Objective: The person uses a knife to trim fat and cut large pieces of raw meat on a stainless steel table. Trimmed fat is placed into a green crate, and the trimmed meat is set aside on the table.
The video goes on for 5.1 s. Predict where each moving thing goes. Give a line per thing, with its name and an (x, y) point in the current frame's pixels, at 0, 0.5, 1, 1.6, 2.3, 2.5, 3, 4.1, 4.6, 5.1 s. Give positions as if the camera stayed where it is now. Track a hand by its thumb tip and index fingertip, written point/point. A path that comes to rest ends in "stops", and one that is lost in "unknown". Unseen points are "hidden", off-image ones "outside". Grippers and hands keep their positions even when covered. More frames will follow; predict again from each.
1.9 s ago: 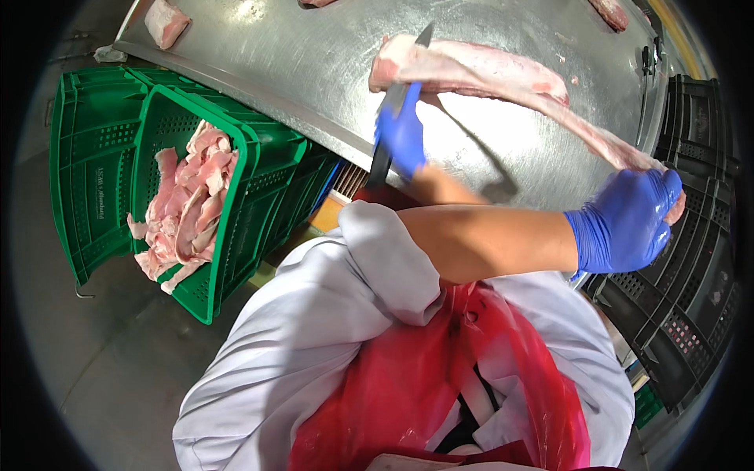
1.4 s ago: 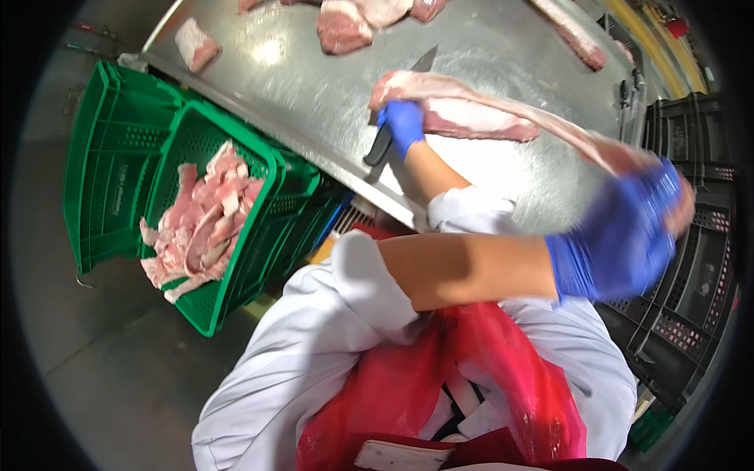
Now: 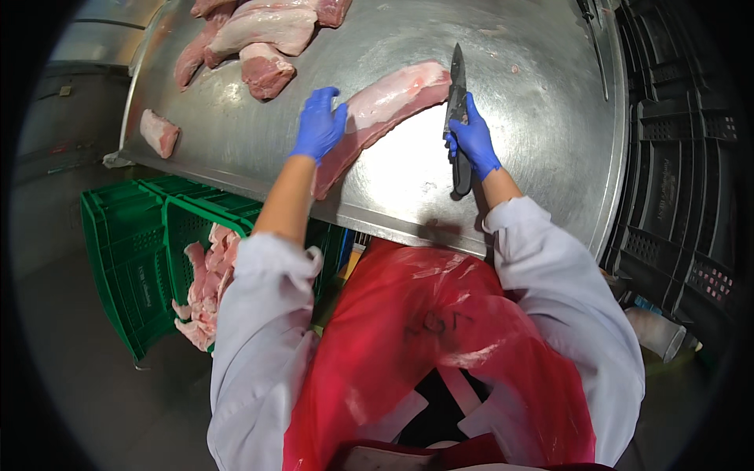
large black-handled knife: (457, 113) (452, 92) (479, 200) (469, 92) (446, 109) (436, 81) (425, 103) (375, 136) (352, 122) (311, 201)
long pork loin: (377, 115) (371, 112) (378, 117) (379, 110) (367, 119) (381, 117) (361, 117) stops
wide strip of pork fat: hidden hidden hidden hidden hidden hidden (399, 76) (375, 98) (369, 96) (294, 140)
left hand: (342, 106)/(336, 91) (367, 107)/(370, 98) (366, 106)/(367, 100) (419, 77)/(409, 84) (421, 73)/(409, 79) (422, 61)/(409, 66) (423, 47)/(415, 54) (463, 60)/(457, 60) (482, 70)/(472, 66) (320, 60)/(306, 61)
right hand: (453, 119)/(468, 90) (446, 99)/(456, 71) (480, 219)/(492, 179) (464, 103)/(480, 72) (448, 124)/(451, 87) (439, 104)/(438, 69) (430, 110)/(420, 84) (370, 133)/(377, 107) (347, 155)/(354, 128) (329, 204)/(330, 177)

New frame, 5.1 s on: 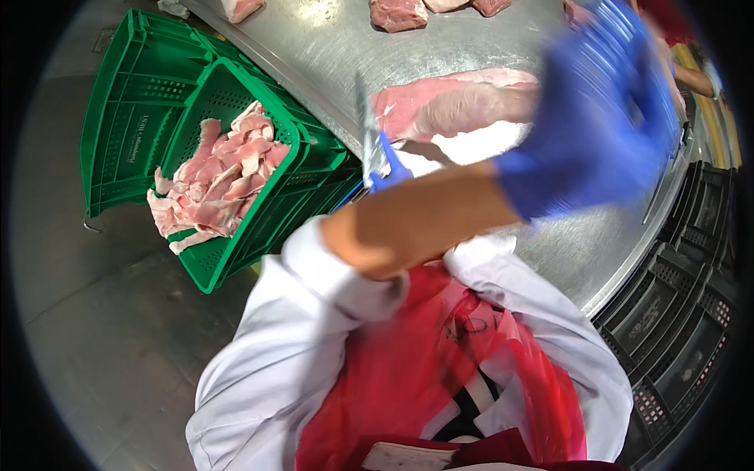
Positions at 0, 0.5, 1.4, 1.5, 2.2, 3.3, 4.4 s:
large black-handled knife: (371, 147) (544, 120) (538, 114) (538, 117) (582, 219) (540, 148) (498, 215)
long pork loin: (454, 100) (454, 100) (456, 107) (457, 107) (466, 128) (457, 120) (457, 120)
wide strip of pork fat: (501, 106) (170, 147) hidden hidden hidden hidden hidden
left hand: (586, 81)/(583, 73) (115, 180)/(103, 185) (452, 125)/(465, 96) (453, 126)/(466, 97) (529, 147)/(525, 125) (520, 121)/(508, 113) (499, 87)/(493, 88)
right hand: (389, 161)/(402, 136) (537, 124)/(554, 102) (533, 134)/(546, 110) (534, 133)/(546, 110) (570, 236)/(595, 215) (535, 152)/(561, 140) (497, 234)/(509, 195)

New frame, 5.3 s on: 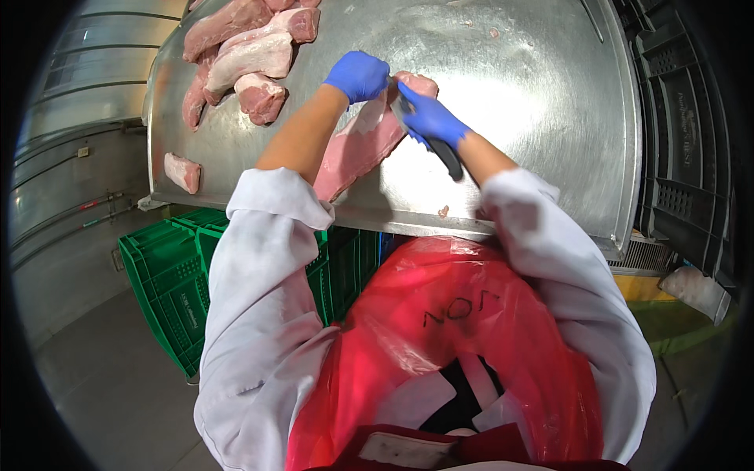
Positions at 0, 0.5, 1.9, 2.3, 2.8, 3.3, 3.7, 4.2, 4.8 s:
large black-handled knife: (410, 120) (399, 152) (428, 141) (383, 131) (376, 133) (428, 185) (538, 168) (585, 204) (597, 202)
long pork loin: (365, 139) (365, 139) (365, 139) (363, 132) (378, 118) (401, 109) (401, 109) (424, 106) hidden
left hand: (382, 80)/(375, 79) (378, 67)/(371, 63) (209, 334)/(198, 328) (341, 188)/(320, 159) (362, 175)/(343, 163) (331, 195)/(324, 161) unknown
right hand: (408, 115)/(400, 82) (399, 160)/(397, 118) (433, 155)/(431, 111) (392, 145)/(379, 109) (391, 147)/(368, 119) (452, 200)/(422, 173) (536, 177)/(534, 143) (582, 227)/(595, 193) (592, 221)/(609, 192)

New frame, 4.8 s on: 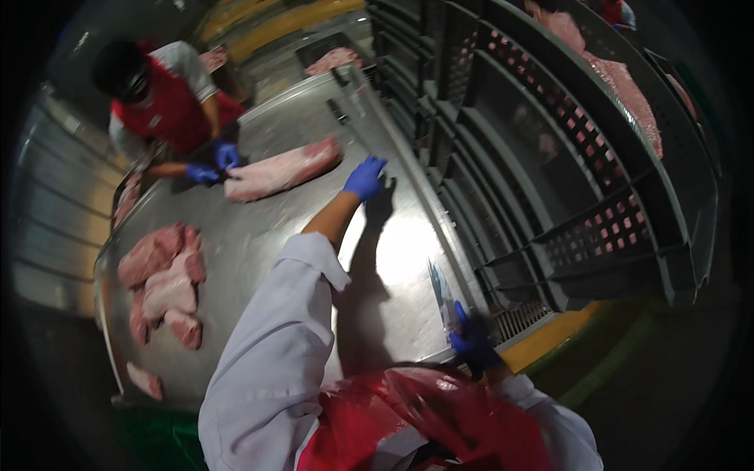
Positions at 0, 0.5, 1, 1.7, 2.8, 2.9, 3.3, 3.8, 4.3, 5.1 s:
large black-handled knife: (450, 318) (478, 310) (451, 327) (331, 274) (410, 339) (396, 314) (459, 315) (425, 319) (414, 320) (395, 308)
black-handled honing steel: (356, 137) (389, 201) (358, 279) (348, 348) (368, 331) (391, 341) (365, 245) (390, 191) stops
left hand: (384, 177)/(385, 164) (416, 263)/(427, 258) (344, 303)/(330, 283) (348, 374)/(342, 372) (330, 396)/(325, 386) (351, 391)/(349, 380) (367, 275)/(364, 268) (203, 277)/(198, 267) (197, 279)/(196, 274) (107, 292)/(103, 285)
right hand: (453, 335)/(458, 303) (471, 338)/(488, 308) (455, 345)/(461, 310) (344, 285)/(329, 260) (427, 342)/(431, 342) (412, 328)/(415, 332) (462, 321)/(462, 327) (431, 322)/(431, 328) (413, 333)/(415, 334) (397, 323)/(398, 323)

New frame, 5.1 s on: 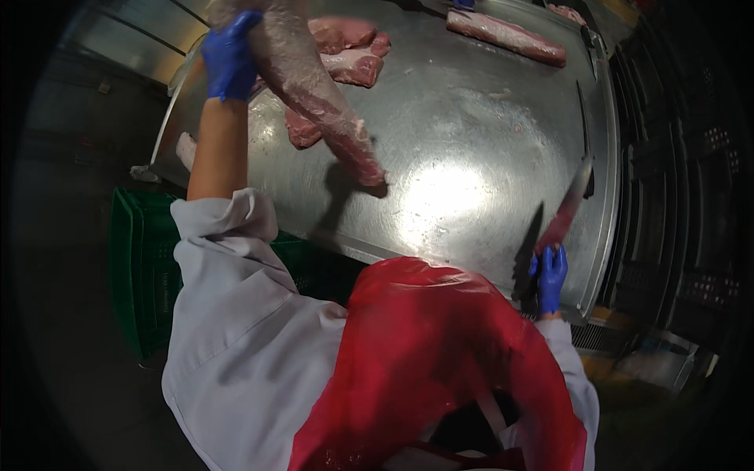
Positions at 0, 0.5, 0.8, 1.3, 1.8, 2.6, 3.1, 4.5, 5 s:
large black-handled knife: (553, 235) (518, 192) (519, 180) (518, 163) (502, 171) (556, 217) (537, 189) (477, 168) (465, 190)
fat-covered pork loin: (300, 77) (437, 202) (437, 172) (432, 164) (425, 171) (429, 182) (426, 175) stops
pink strip of pork trimming: hidden hidden hidden hidden hidden hidden hidden (427, 163) (451, 180)
left hand: (255, 23)/(252, 15) (416, 227)/(412, 191) (439, 178)/(436, 157) (442, 165)/(435, 150) (442, 173)/(438, 153) (494, 176)/(493, 171) (479, 190)/(476, 188) (406, 149)/(402, 156) (450, 178)/(447, 173)
right hand: (545, 249)/(545, 250) (511, 205)/(510, 204) (513, 188)/(519, 176) (518, 164)/(539, 144) (500, 182)/(516, 159) (548, 233)/(569, 211) (531, 202)/(548, 180) (480, 178)/(478, 146) (474, 202)/(470, 170)

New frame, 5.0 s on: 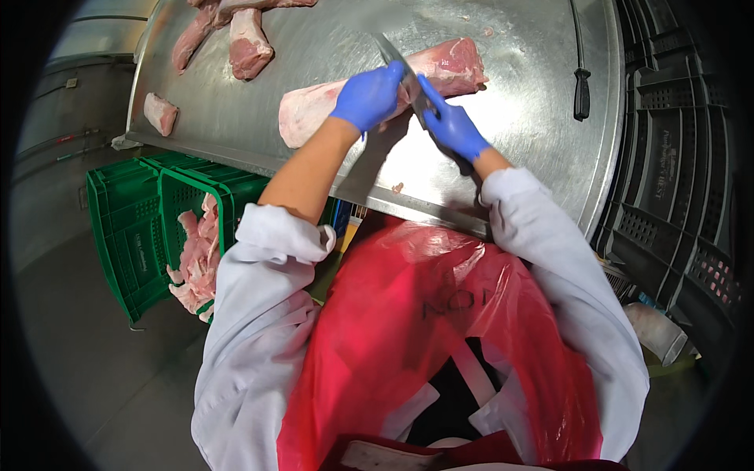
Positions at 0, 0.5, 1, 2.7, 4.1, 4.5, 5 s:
large black-handled knife: (419, 101) (391, 141) (342, 99) (400, 99) (361, 102) (410, 100) (412, 91)
pink strip of pork trimming: (398, 89) (367, 63) (325, 88) hidden hidden hidden hidden
thin strip of pork trimming: hidden hidden hidden hidden (322, 120) (345, 117) (248, 169)
left hand: (396, 88)/(393, 82) (374, 31)/(367, 28) (366, 22)/(360, 23) (276, 197)/(272, 193) (318, 119)/(327, 121) (321, 126)/(323, 129) (235, 169)/(234, 169)
right hand: (432, 115)/(425, 78) (394, 142)/(391, 104) (348, 127)/(352, 99) (426, 86)/(389, 90) (377, 94)/(348, 95) (444, 99)/(405, 92) (457, 101)/(419, 80)

